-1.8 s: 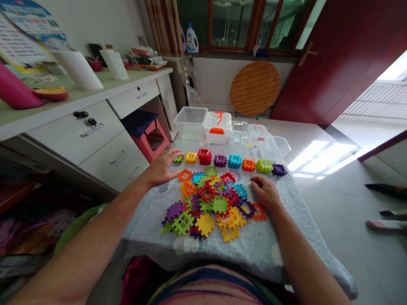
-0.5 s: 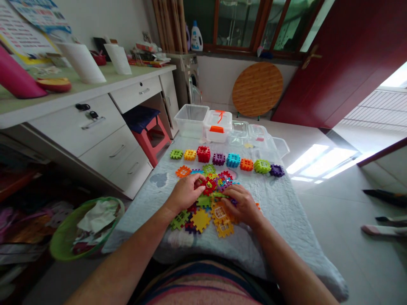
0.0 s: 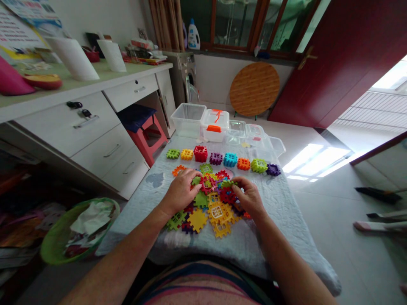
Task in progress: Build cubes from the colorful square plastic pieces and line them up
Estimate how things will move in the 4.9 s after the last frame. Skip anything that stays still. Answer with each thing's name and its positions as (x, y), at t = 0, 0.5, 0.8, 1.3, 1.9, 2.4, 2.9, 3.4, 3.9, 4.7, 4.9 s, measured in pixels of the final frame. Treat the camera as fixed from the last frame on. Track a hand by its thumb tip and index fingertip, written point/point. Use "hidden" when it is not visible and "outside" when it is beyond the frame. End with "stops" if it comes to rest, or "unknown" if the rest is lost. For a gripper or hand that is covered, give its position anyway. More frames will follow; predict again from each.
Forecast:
solid green square piece: (228, 184) (235, 183) (236, 183) (238, 180) (229, 182) (221, 184) (218, 185) (219, 185) (198, 167) (173, 151) (174, 151)
solid green square piece: (200, 199) (200, 199) (204, 198) (213, 186) (220, 183) hidden hidden hidden hidden hidden hidden
left hand: (200, 184)/(202, 178) (198, 207)/(202, 196) (200, 204)/(200, 203) (213, 182)/(213, 185) (188, 166)/(188, 165) (184, 170)/(184, 169) (202, 178)/(202, 167) (219, 193)/(219, 180) (196, 174)/(199, 163) (169, 157)/(175, 149) (169, 158)/(176, 149)
right hand: (232, 186)/(230, 184) (239, 180)/(239, 178) (239, 190)/(236, 178) (238, 189)/(237, 175) (230, 190)/(227, 175) (220, 193)/(219, 177) (216, 194)/(216, 176) (248, 181)/(248, 175) stops

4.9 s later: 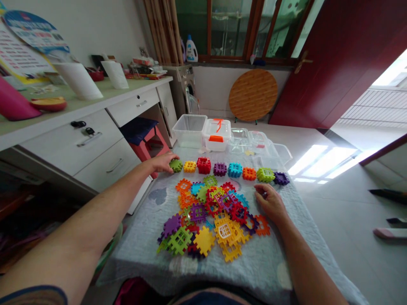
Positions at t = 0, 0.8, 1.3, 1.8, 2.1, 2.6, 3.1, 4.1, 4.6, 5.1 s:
green square piece: hidden (203, 193) (201, 189) (192, 190) (196, 201) (196, 201) (196, 201) hidden hidden hidden
green lattice square piece: (210, 181) (210, 181) (210, 181) (210, 181) (210, 181) (212, 182) (214, 182) (193, 196) (194, 194) (190, 189)
left hand: (172, 171)/(179, 161) (193, 189)/(200, 183) (201, 195)/(204, 191) (193, 183)/(194, 181) (194, 186)/(197, 185) (207, 183)/(210, 181) (208, 182)/(212, 177) (188, 205)/(199, 191) (190, 204)/(199, 191) (186, 197)/(192, 185)

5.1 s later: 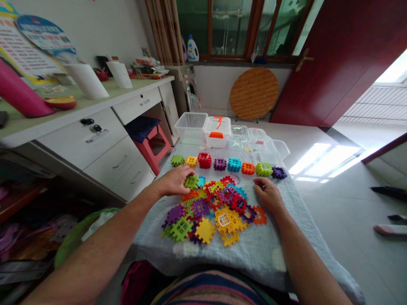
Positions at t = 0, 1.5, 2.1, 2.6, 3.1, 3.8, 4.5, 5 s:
green lattice square piece: (191, 181) (179, 158) stops
green window square piece: (181, 229) (181, 229) (181, 229) (181, 229) (179, 204) (186, 200) stops
solid purple square piece: (175, 214) (175, 214) (175, 214) (175, 214) (174, 196) (175, 195) (191, 195) (192, 195)
left hand: (188, 189)/(193, 178) (175, 167)/(179, 160) (177, 167)/(180, 152) (177, 252)/(187, 202) (179, 211)/(181, 190) (180, 198)/(179, 191) (194, 201)/(194, 184) (195, 207)/(195, 192)
right hand: (256, 186)/(253, 182) (256, 186)/(254, 183) (256, 186)/(253, 182) (256, 186)/(253, 182) (255, 186)/(253, 182) (255, 186)/(254, 182) (256, 185)/(253, 182) (232, 202)/(231, 187)

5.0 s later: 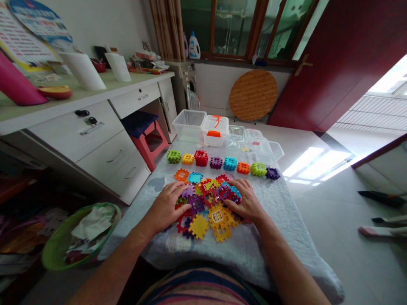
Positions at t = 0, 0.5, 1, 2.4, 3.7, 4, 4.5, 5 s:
solid purple square piece: (187, 191) (188, 189) (209, 188) (220, 196) (220, 196) (223, 193) (224, 193) (234, 188)
purple frame square piece: hidden hidden (226, 192) (220, 195) (220, 195) (223, 192) (224, 192) (234, 187)
left hand: (190, 203)/(190, 188) (189, 196)/(189, 183) (207, 196)/(210, 180) (179, 176)/(177, 171) stops
right hand: (226, 200)/(226, 185) (230, 199)/(224, 183) (233, 194)/(227, 180) (220, 206)/(218, 184) (222, 203)/(220, 189) (225, 201)/(222, 184) (225, 201)/(223, 185) (235, 195)/(233, 181)

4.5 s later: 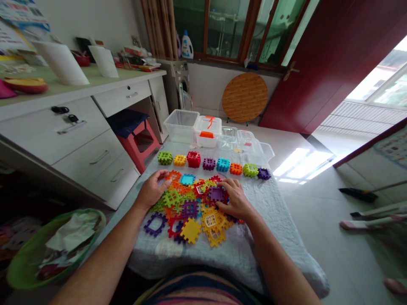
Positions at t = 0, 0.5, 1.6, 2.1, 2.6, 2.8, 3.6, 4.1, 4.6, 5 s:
solid purple square piece: (217, 195) (226, 189) (213, 161) (209, 162) stops
purple frame square piece: (217, 194) (226, 189) (214, 160) (210, 161) stops
red frame square piece: hidden hidden hidden hidden (220, 195) (220, 195) (218, 195) (223, 189) (235, 190) (237, 185)
right hand: (218, 203)/(216, 186) (228, 197)/(226, 182) (214, 167)/(215, 157) (210, 167)/(210, 158) (224, 187)/(223, 179) (222, 197)/(223, 190) (211, 203)/(213, 194) (225, 183)/(223, 183) (233, 200)/(233, 191) (237, 182)/(237, 179)

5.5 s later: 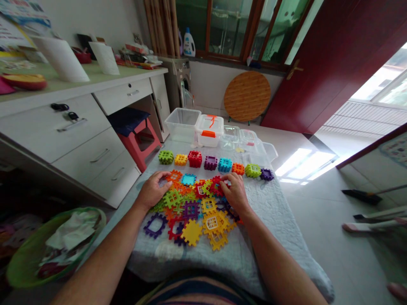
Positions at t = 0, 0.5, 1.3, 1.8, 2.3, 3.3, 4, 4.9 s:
red frame square piece: (223, 184) (218, 186) (218, 186) (215, 189) (211, 180) (212, 161) (213, 153) (197, 155)
left hand: (171, 182)/(170, 176) (172, 182)/(170, 175) (170, 176)/(169, 168) (209, 197)/(214, 184) (206, 185)/(211, 175) (210, 169)/(212, 157) (212, 161)/(213, 153) (193, 162)/(197, 157)
right hand: (222, 181)/(221, 183) (214, 194)/(217, 183) (215, 194)/(217, 182) (213, 198)/(213, 183) (216, 192)/(219, 175) (232, 182)/(232, 172) stops

